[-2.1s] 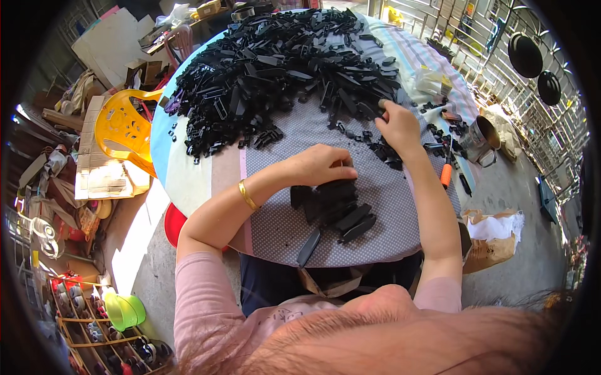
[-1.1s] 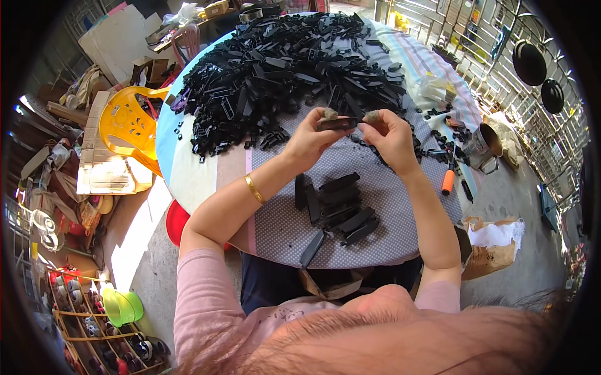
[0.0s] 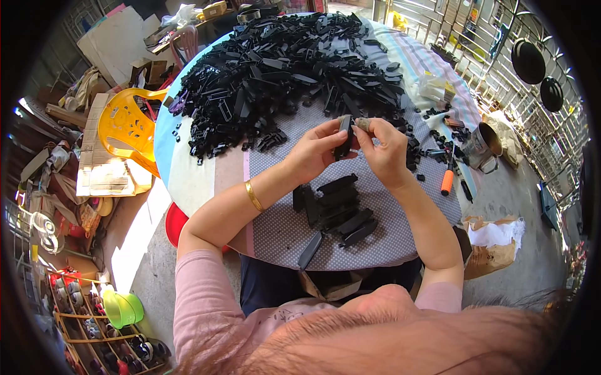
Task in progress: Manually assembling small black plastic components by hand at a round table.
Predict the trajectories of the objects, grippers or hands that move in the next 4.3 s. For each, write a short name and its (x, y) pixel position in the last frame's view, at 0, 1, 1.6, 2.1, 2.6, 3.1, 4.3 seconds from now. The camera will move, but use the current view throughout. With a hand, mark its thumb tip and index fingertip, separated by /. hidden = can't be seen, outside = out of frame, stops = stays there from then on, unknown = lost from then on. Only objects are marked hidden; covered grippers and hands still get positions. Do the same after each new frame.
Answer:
long black plastic shell: (344, 137) (348, 131) (337, 134) (330, 131) (339, 137) (334, 136) (327, 113)
left hand: (342, 131)/(353, 122) (344, 136)/(339, 140) (335, 123)/(346, 126) (331, 117)/(341, 125) (333, 123)/(342, 124) (326, 120)/(336, 121) (320, 107)/(327, 109)
right hand: (358, 129)/(361, 129) (348, 143)/(355, 145) (358, 133)/(364, 137) (363, 124)/(366, 120) (348, 133)/(352, 130) (344, 132)/(349, 126) (325, 138)/(337, 137)

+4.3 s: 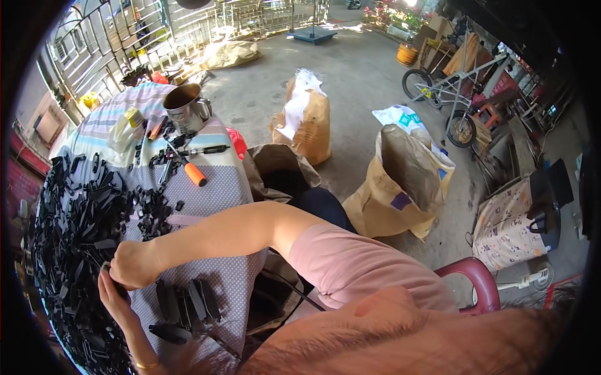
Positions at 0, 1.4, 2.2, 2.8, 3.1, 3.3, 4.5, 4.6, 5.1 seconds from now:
long black plastic shell: (106, 270) (137, 288) (161, 303) stops
long black plastic shell: hidden hidden hidden (123, 263) (131, 262) (129, 264) (123, 277) (125, 277) (133, 267)
left hand: (101, 274)/(105, 266) (147, 296)/(126, 280) (115, 251)/(106, 260) (112, 278)/(113, 262) (119, 276)/(120, 259) (120, 274)/(121, 258) (104, 279)/(112, 268) (107, 280)/(114, 268) (117, 278)/(122, 265)
right hand: (127, 285)/(128, 272) (137, 216)/(133, 212) (153, 245)/(147, 242) (145, 235)/(140, 229) (121, 263)/(112, 257) (125, 262)/(119, 258) (130, 256)/(123, 251) (137, 257)/(130, 251) (119, 249)/(115, 249)

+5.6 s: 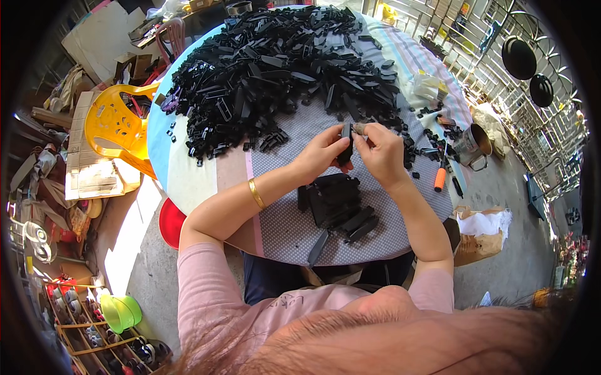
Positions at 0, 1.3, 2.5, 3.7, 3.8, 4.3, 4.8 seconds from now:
long black plastic shell: (346, 143) (347, 148) (335, 213) stops
long black plastic shell: hidden hidden hidden (353, 135) (350, 136) (345, 142) (338, 131)
left hand: (346, 138)/(354, 135) (349, 133)/(349, 154) (331, 107)/(321, 94) (349, 127)/(354, 129) (347, 125)/(350, 126) (350, 125)/(340, 122) (335, 112)/(342, 127)
right hand: (357, 134)/(360, 131) (362, 135)/(368, 134) (381, 120)/(376, 111) (361, 134)/(365, 129) (358, 138)/(362, 134) (346, 154)/(353, 153) (388, 132)/(393, 129)

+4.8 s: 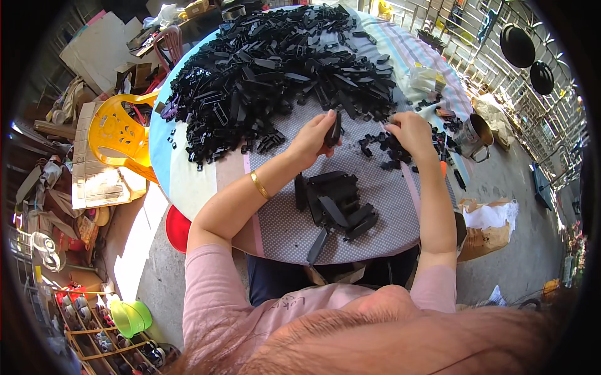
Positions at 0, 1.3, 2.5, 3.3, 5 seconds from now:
long black plastic shell: (333, 128) (342, 139) (342, 144) (350, 138) (348, 203)
left hand: (329, 110)/(338, 125) (341, 125)/(342, 127) (347, 132)/(346, 136) (350, 132)/(345, 136) (343, 105)/(346, 107)
right hand: (386, 127)/(390, 123) (351, 134)/(356, 134) (352, 143)/(358, 145) (351, 143)/(357, 144) (366, 116)/(366, 103)

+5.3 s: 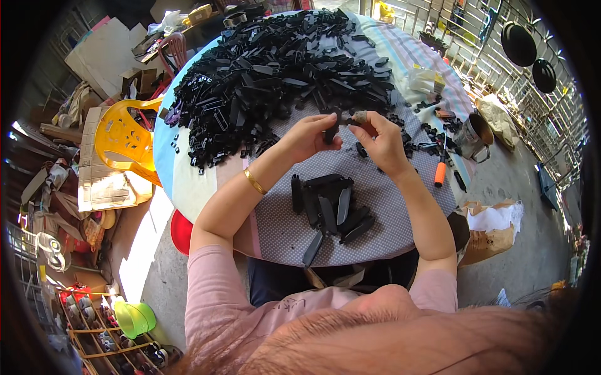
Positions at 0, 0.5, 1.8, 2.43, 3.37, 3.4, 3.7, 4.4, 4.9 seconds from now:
long black plastic shell: (332, 128) (339, 125) (341, 137) (346, 137) (335, 133) (335, 132) (341, 129) (339, 136) (340, 137)
left hand: (328, 111)/(339, 119) (333, 114)/(344, 111) (342, 125)/(347, 125) (343, 123)/(339, 121) (336, 119)/(340, 127) (338, 123)/(342, 128) (342, 138)/(352, 125) (335, 128)/(347, 125) (340, 130)/(347, 131)
right hand: (353, 129)/(356, 120) (356, 131)/(358, 122) (350, 139)/(357, 136) (348, 144)/(356, 142) (380, 116)/(380, 111) (377, 118)/(377, 112) (375, 119)/(379, 116) (353, 123)/(358, 123) (351, 130)/(354, 128)

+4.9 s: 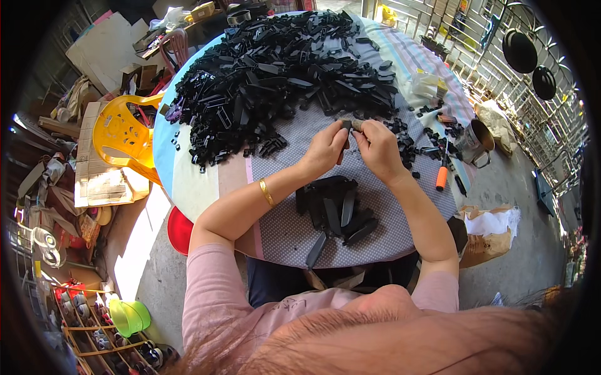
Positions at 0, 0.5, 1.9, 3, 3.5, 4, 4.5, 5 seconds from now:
long black plastic shell: (345, 139) (350, 132) (325, 199) stops
long black plastic shell: hidden hidden hidden (350, 138) (345, 137) (338, 132) (343, 134) (349, 140)
left hand: (344, 132)/(351, 133) (348, 132)/(347, 136) (318, 112)/(328, 103) (347, 124)/(356, 128) (344, 128)/(340, 129) (331, 119)/(346, 125) (337, 121)/(348, 127) (343, 124)/(355, 132)
right hand: (355, 132)/(358, 131) (353, 144)/(359, 144) (368, 149)/(371, 141) (359, 138)/(366, 135) (344, 157)/(351, 155) (358, 126)/(356, 117) (358, 133)/(362, 124) (357, 129)/(360, 120)

